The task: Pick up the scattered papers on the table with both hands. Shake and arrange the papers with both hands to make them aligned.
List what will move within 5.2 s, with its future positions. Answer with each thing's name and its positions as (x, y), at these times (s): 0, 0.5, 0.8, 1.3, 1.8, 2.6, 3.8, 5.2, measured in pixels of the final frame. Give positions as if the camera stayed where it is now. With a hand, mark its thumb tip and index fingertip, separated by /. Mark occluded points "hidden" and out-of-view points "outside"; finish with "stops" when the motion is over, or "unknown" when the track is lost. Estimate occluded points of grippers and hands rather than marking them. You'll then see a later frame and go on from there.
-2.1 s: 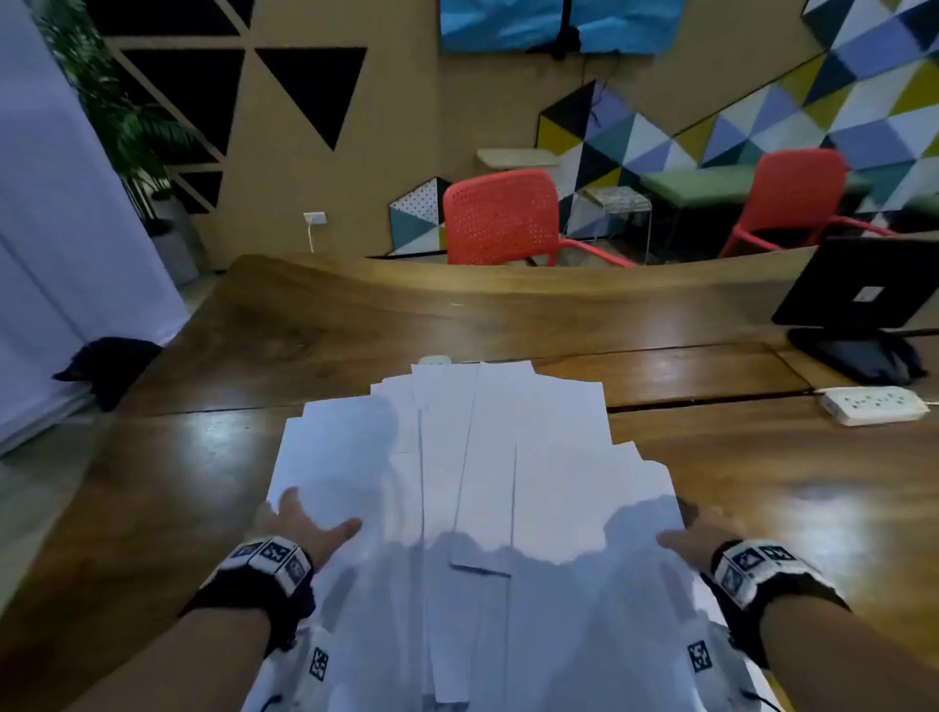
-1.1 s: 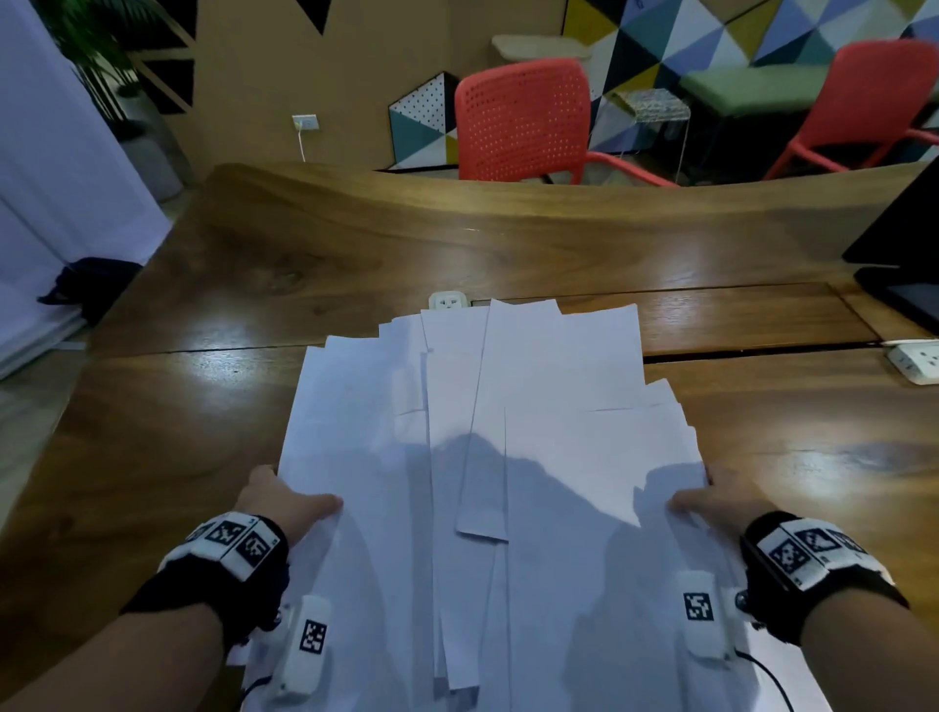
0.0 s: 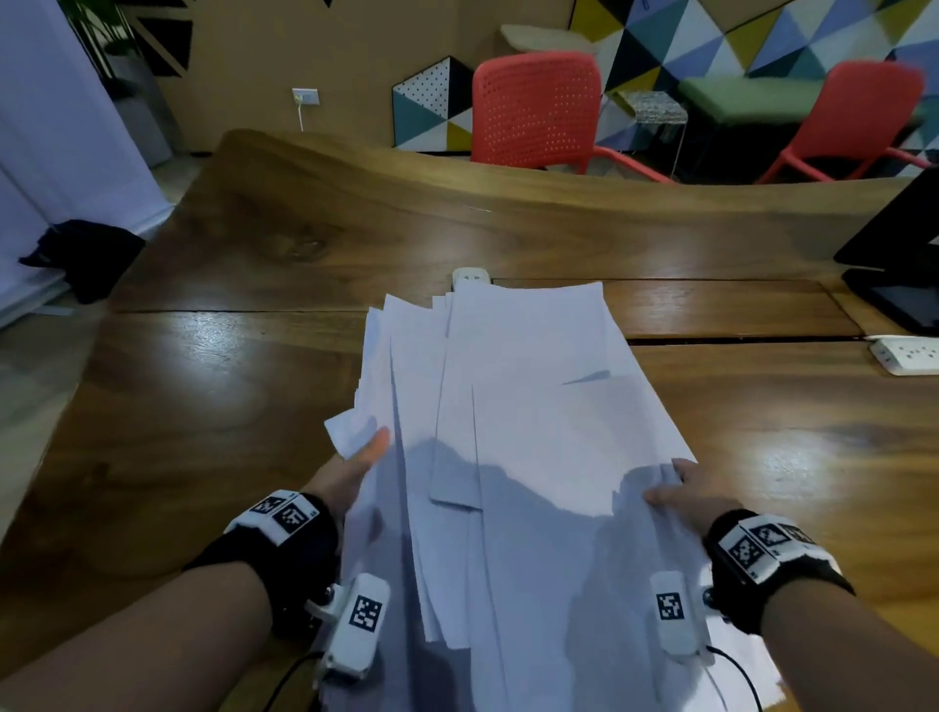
stack of white paper sheets: (514, 492) (524, 476) (518, 477) (515, 480) (523, 479) (539, 470) (581, 339) (622, 262)
left hand: (399, 424)/(396, 441) (413, 461)/(397, 456) (422, 472)/(393, 465) (434, 474)/(421, 452) (457, 458)/(422, 454) (492, 497)/(469, 447) (469, 402)/(437, 355) (480, 379)/(467, 316)
right hand: (646, 496)/(658, 474) (641, 455)/(650, 454) (655, 453)/(663, 455) (631, 523)/(632, 530) (604, 475)/(620, 473) (594, 478)/(617, 453) (639, 388)/(654, 377) (723, 377)/(743, 308)

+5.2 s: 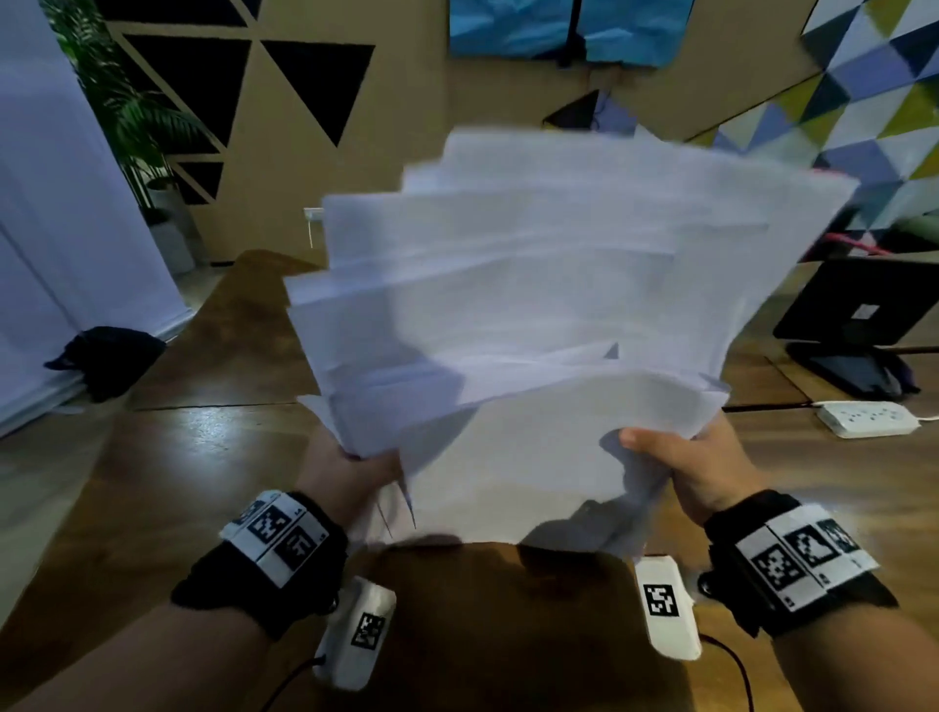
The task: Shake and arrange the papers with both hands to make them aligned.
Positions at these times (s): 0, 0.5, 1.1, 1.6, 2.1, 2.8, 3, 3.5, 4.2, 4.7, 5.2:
stack of white paper sheets: (525, 360) (517, 386) (540, 367) (532, 307) (518, 374) (508, 408) (505, 392) (498, 415) (513, 431) (519, 432) (526, 438)
left hand: (422, 456)/(409, 406) (418, 405)/(399, 415) (418, 467)/(404, 457) (426, 436)/(389, 402) (418, 450)/(385, 434) (406, 447)/(388, 425) (409, 422)/(410, 419) (431, 457)/(417, 481) (424, 473)/(401, 501) (434, 503)/(409, 504) (436, 478)/(411, 499)
right hand: (614, 445)/(623, 390) (595, 402)/(604, 389) (633, 436)/(626, 431) (627, 400)/(635, 352) (639, 416)/(641, 361) (632, 482)/(606, 409) (590, 415)/(600, 371) (571, 454)/(597, 400) (601, 462)/(606, 397) (617, 450)/(625, 366) (626, 340)/(632, 282)

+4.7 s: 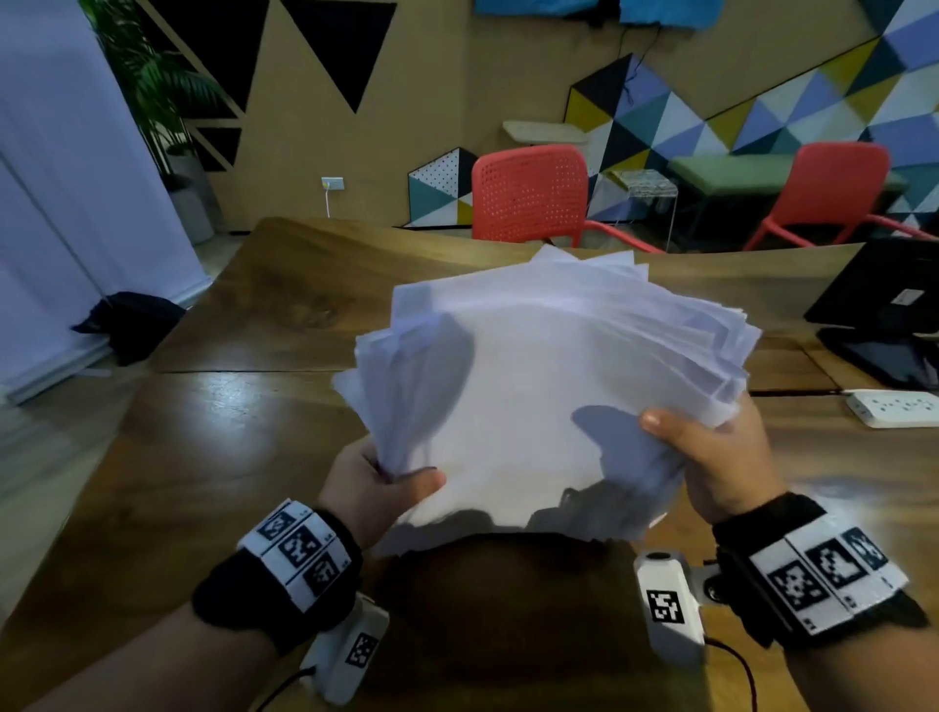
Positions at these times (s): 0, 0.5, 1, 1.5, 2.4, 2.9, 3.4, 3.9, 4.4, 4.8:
stack of white paper sheets: (540, 404) (546, 412) (547, 410) (536, 416) (529, 396) (563, 348) (549, 407) (546, 409) (553, 400) (545, 396)
left hand: (450, 472)/(425, 472) (452, 448)/(427, 467) (453, 458)/(438, 451) (447, 450)/(433, 430) (425, 446)/(413, 410) (500, 428)/(473, 454) (466, 423)/(439, 395) (461, 419)/(437, 399) (460, 403)/(441, 400) (461, 413)/(438, 399)
right hand: (643, 426)/(655, 340) (663, 308)/(671, 247) (571, 278)/(556, 285) (473, 322)/(461, 281) (581, 412)/(594, 407) (619, 408)/(633, 358) (661, 428)/(647, 359) (692, 292)/(697, 296) (682, 297)/(675, 256) (668, 268)/(662, 278)

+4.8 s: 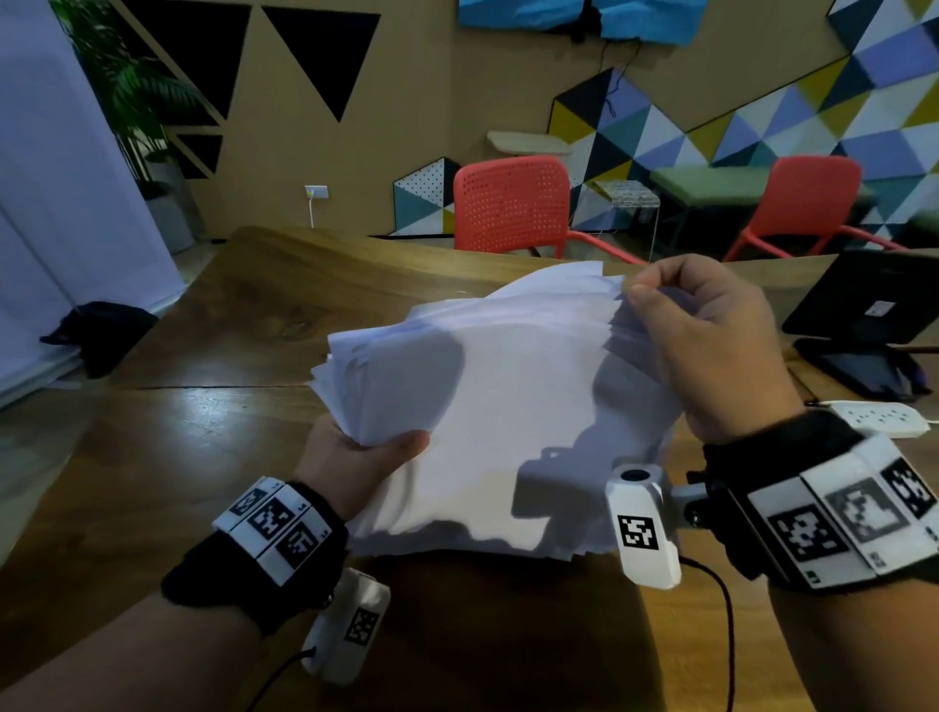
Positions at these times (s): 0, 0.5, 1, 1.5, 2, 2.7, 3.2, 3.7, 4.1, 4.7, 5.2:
stack of white paper sheets: (511, 418) (503, 418) (494, 419) (504, 439) (543, 418) (518, 375) (524, 411) (535, 375) (523, 425) (514, 446) (507, 459)
left hand: (427, 435)/(401, 421) (426, 431)/(403, 414) (419, 437)/(403, 445) (434, 438)/(419, 433) (361, 447)/(337, 451) (367, 380)/(354, 410) (313, 386)/(320, 371) (364, 413)/(348, 398) (377, 448)/(362, 427) (372, 369)/(376, 353) (355, 378)/(350, 358)
right hand: (635, 286)/(627, 296) (606, 315)/(585, 248) (497, 383)/(456, 300) (537, 395)/(532, 375) (630, 321)/(637, 301) (675, 375)/(674, 347) (669, 410)/(682, 430) (660, 421)/(663, 409) (635, 459)/(643, 424) (626, 494)/(618, 439) (627, 494)/(616, 442)

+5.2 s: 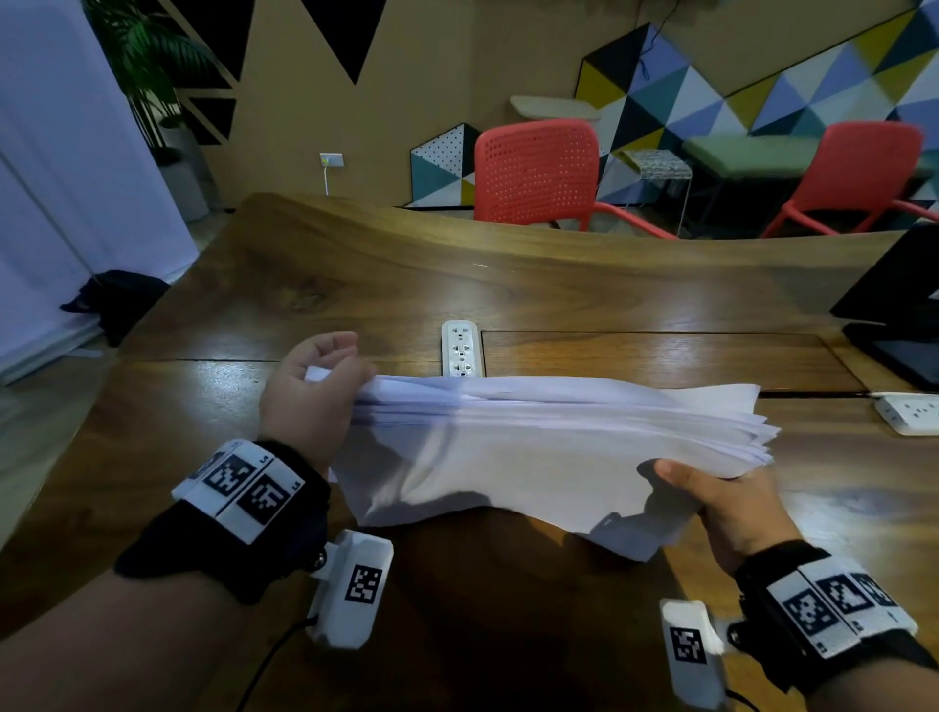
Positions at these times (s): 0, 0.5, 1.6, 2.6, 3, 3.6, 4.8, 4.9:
stack of white paper sheets: (536, 452) (541, 433) (534, 456) (533, 460) (543, 470) (541, 485) (547, 444) (528, 496)
left hand: (368, 358)/(364, 335) (407, 470)/(392, 377) (406, 471)/(385, 472) (368, 383)/(378, 409) (368, 387)/(374, 410) (350, 389)/(378, 403) (392, 474)/(374, 428) (392, 497)/(377, 459)
right hand: (674, 498)/(656, 435) (662, 430)/(668, 416) (665, 475)/(674, 438) (716, 365)/(720, 396) (764, 396)/(760, 415) (770, 416)/(764, 421) (715, 453)/(740, 433) (666, 501)/(686, 454)

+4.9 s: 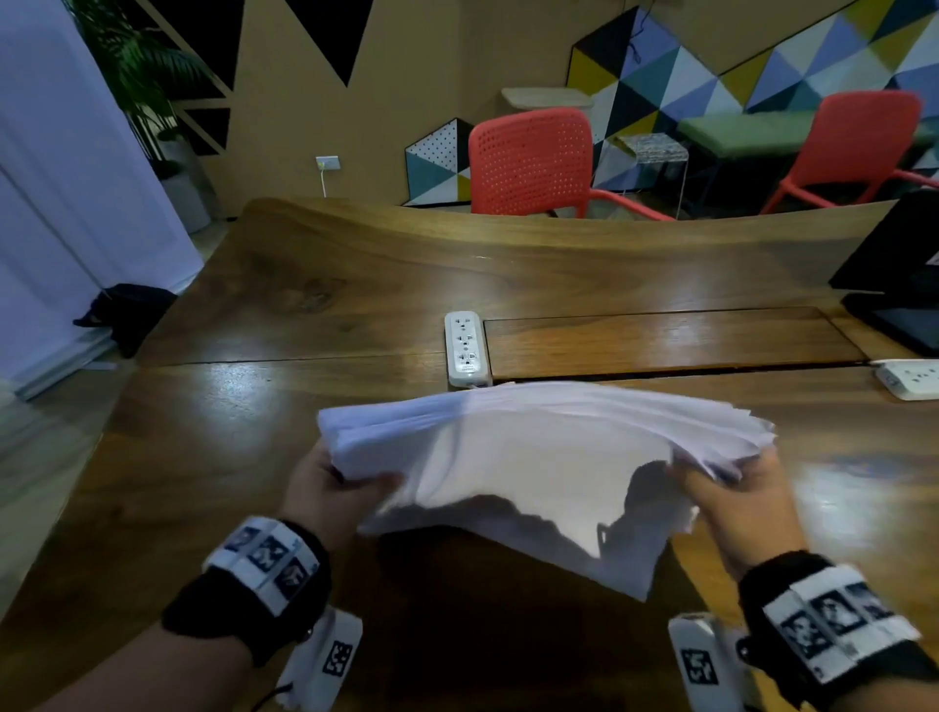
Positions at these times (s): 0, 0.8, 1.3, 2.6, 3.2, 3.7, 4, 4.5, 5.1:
stack of white paper sheets: (536, 470) (531, 471) (533, 478) (534, 441) (526, 445) (531, 436) (536, 458) (554, 453) (549, 361)
left hand: (406, 477)/(390, 443) (400, 473)/(384, 451) (371, 390)/(349, 381) (405, 401)/(383, 370) (374, 363)/(386, 373) (400, 420)/(393, 399) (411, 466)/(391, 439) (456, 418)/(466, 401) (435, 409)/(428, 386)
right hand: (668, 468)/(685, 422) (647, 473)/(662, 447) (676, 451)/(726, 417) (735, 343)/(709, 365) (707, 365)/(713, 374) (666, 421)/(684, 387) (676, 441)/(723, 383) (574, 393)/(565, 384) (692, 384)/(686, 338)

